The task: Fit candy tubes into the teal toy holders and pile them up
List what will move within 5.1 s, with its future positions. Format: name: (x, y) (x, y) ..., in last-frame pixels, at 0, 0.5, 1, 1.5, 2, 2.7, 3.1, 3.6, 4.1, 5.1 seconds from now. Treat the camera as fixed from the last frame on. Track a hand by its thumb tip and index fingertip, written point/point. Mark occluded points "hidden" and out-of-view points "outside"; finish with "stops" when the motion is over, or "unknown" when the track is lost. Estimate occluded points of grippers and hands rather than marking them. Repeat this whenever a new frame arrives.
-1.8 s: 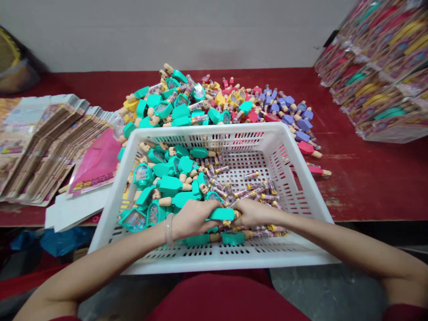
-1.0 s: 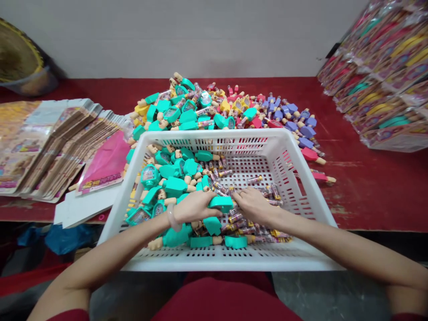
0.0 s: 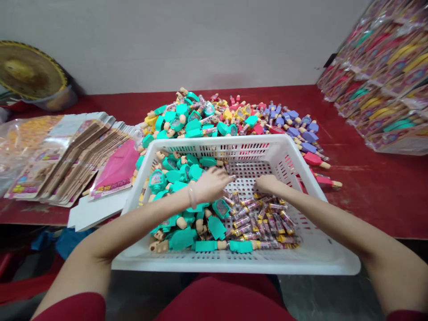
teal toy holder: hidden (217, 192) (218, 200) (222, 216) (224, 218) (216, 201) (213, 205) (214, 204) (214, 202) hidden
candy tube with yellow cap: hidden (238, 188) (237, 201) (240, 212) (242, 223) (236, 203) (232, 205) (232, 204) (233, 201) hidden
left hand: (223, 188)/(226, 176) (215, 203)/(211, 193) (214, 208)/(214, 198) (222, 211)/(221, 223) (222, 222)/(225, 212) (214, 206)/(218, 196) (215, 209)/(216, 203) (217, 204)/(217, 208) (215, 205)/(215, 201) (216, 188)/(210, 187)
right hand: (254, 186)/(257, 186) (241, 195)/(236, 189) (235, 205)/(233, 204) (238, 212)/(237, 213) (238, 228)/(239, 227) (229, 197)/(237, 211) (229, 207)/(229, 210) (231, 207)/(227, 202) (228, 203)/(229, 206) (248, 184)/(246, 179)

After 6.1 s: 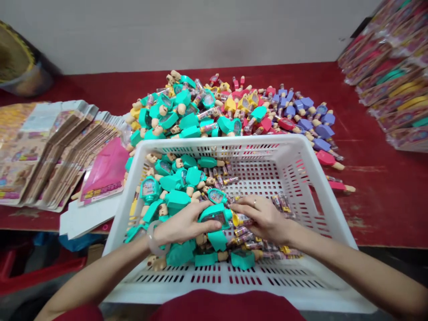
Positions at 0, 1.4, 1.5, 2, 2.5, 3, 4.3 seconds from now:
teal toy holder: (216, 196) (216, 196) (216, 196) (220, 196) (222, 211) (222, 234) hidden
candy tube with yellow cap: hidden hidden hidden (251, 179) (241, 206) hidden hidden
left hand: (223, 224)/(222, 214) (219, 226)/(222, 216) (215, 220)/(221, 209) (219, 194)/(224, 177) (226, 217)/(224, 200) (231, 242)/(231, 226) (211, 225)/(213, 210)
right hand: (245, 217)/(230, 209) (231, 225)/(232, 220) (230, 218)/(232, 216) (248, 183)/(247, 183) (242, 210)/(239, 206) (242, 224)/(243, 229) (241, 198)/(240, 194)

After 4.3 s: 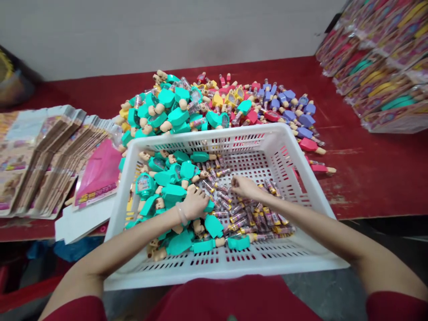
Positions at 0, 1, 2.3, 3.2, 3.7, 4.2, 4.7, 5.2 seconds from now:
teal toy holder: hidden (202, 181) (210, 204) (178, 124) (175, 74) stops
teal toy holder: hidden hidden hidden hidden hidden (220, 180) (212, 205) (216, 214)
candy tube with yellow cap: hidden hidden (229, 198) (197, 110) hidden hidden hidden hidden
candy tube with yellow cap: hidden hidden hidden (251, 161) (238, 173) (240, 176) (232, 200) (235, 211)
candy tube with yellow cap: hidden hidden hidden (261, 163) (249, 174) (250, 180) (243, 212) (244, 226)
left hand: (206, 214)/(208, 201) (202, 180)/(201, 177) (213, 197)/(206, 203) (182, 141)/(181, 124) (213, 160)/(207, 157) (218, 188)/(218, 173) (218, 208)/(218, 203) (221, 215)/(220, 219)
right hand: (234, 188)/(232, 184) (226, 193)/(226, 191) (240, 204)/(227, 198) (241, 167)/(243, 168) (236, 176)/(237, 174) (238, 183)/(237, 175) (239, 204)/(228, 196) (240, 216)/(230, 204)

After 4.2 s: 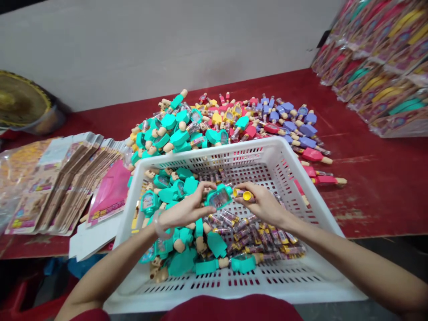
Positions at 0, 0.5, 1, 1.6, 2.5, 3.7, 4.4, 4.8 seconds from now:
teal toy holder: (219, 197) (211, 223) (214, 233) (215, 223) (218, 219) hidden hidden hidden
teal toy holder: hidden hidden hidden hidden hidden (218, 220) (216, 237) (219, 219)
candy tube with yellow cap: (238, 193) (231, 218) (233, 230) (233, 220) (234, 222) hidden hidden hidden
candy tube with yellow cap: (248, 197) (242, 232) (243, 247) (242, 221) (241, 208) (240, 220) (238, 219) (237, 219)
left hand: (217, 206)/(217, 190) (216, 227)/(217, 222) (219, 235)/(219, 239) (219, 233)/(217, 217) (208, 218)/(216, 213) (221, 234)/(222, 220) (221, 237)/(217, 246) (218, 231)/(219, 222)
right hand: (237, 200)/(235, 191) (237, 223)/(226, 214) (238, 236)/(228, 223) (240, 223)/(228, 215) (229, 209)/(233, 218) (241, 219)/(239, 219) (240, 226)/(239, 230) (235, 227)/(238, 225)

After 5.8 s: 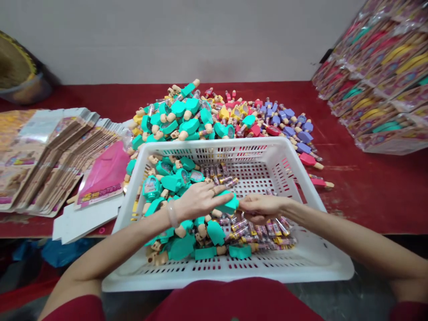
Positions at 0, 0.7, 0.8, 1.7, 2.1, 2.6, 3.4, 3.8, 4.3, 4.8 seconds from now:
teal toy holder: hidden hidden hidden (199, 157) (197, 156) (201, 153) (202, 151) (221, 126) (225, 128) (225, 128)
left hand: (216, 197)/(230, 194) (225, 212)/(213, 204) (227, 199)/(217, 193) (196, 139)/(192, 144) (195, 138)/(189, 139) (203, 134)/(195, 136) (199, 129)/(194, 130) (199, 160)/(200, 158) (215, 172)/(206, 172) (200, 176)/(200, 177)
right hand: (238, 199)/(242, 215) (224, 184)/(228, 181) (228, 176)/(230, 172) (211, 171)/(210, 162) (206, 162)/(208, 171) (211, 167)/(216, 169) (204, 165)/(210, 166) (217, 124)/(221, 112) (227, 180)/(228, 178) (230, 186)/(228, 180)

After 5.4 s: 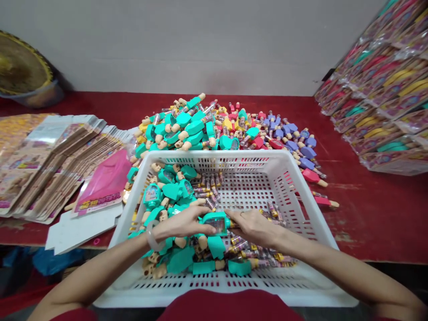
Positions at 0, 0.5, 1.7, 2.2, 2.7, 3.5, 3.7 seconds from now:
teal toy holder: (215, 223) (221, 228) (220, 225) (214, 226) (221, 147) stops
teal toy holder: (216, 247) (216, 247) (216, 247) (216, 247) (216, 247) (210, 226) (210, 221)
candy tube with yellow cap: (233, 223) (239, 231) (236, 231) (232, 227) hidden hidden hidden
left hand: (215, 233)/(214, 224) (219, 240)/(223, 231) (211, 223)/(221, 216) (216, 231)/(210, 221) unknown
right hand: (232, 227)/(223, 215) (237, 241)/(239, 241) (231, 222)/(236, 236) (234, 217)/(231, 215) unknown

